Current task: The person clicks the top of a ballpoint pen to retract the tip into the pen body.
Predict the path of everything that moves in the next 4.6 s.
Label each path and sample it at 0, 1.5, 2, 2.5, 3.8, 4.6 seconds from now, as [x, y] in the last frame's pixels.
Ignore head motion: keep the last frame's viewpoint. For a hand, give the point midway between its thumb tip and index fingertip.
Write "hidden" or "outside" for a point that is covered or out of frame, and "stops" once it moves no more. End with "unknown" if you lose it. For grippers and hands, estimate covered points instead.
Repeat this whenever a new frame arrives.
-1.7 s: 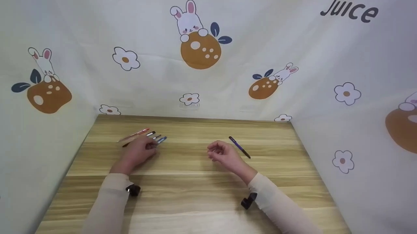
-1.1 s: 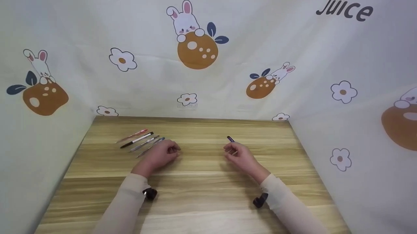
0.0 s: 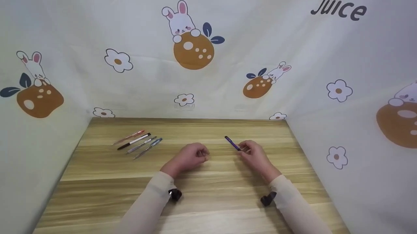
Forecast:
blue ballpoint pen with black grip: [236, 147] [234, 147] [233, 147] [229, 144] [217, 149] [216, 151]
left hand: [205, 159] [203, 159] [202, 159] [203, 157] [205, 149] [204, 145]
right hand: [236, 151] [231, 151] [232, 150] [228, 149] [218, 153] [215, 155]

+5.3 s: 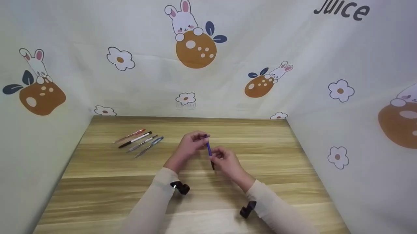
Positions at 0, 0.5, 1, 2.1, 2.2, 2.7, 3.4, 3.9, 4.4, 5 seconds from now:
blue ballpoint pen with black grip: [210, 152] [207, 151] [207, 150] [208, 149] [208, 149] [208, 149] [208, 148] [210, 147] [208, 145] [204, 142]
left hand: [206, 140] [206, 139] [207, 138] [208, 137] [208, 137] [207, 137] [208, 136] [203, 134] [184, 135] [165, 138]
right hand: [207, 158] [204, 157] [203, 156] [205, 155] [205, 155] [205, 155] [205, 154] [207, 153] [207, 150] [202, 146]

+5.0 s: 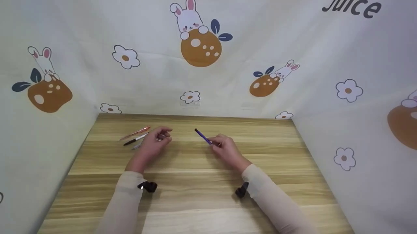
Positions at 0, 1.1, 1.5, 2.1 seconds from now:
blue ballpoint pen with black grip: [208, 141] [191, 139] [190, 139] [188, 141]
left hand: [169, 136] [156, 135] stops
right hand: [206, 145] [190, 143] stops

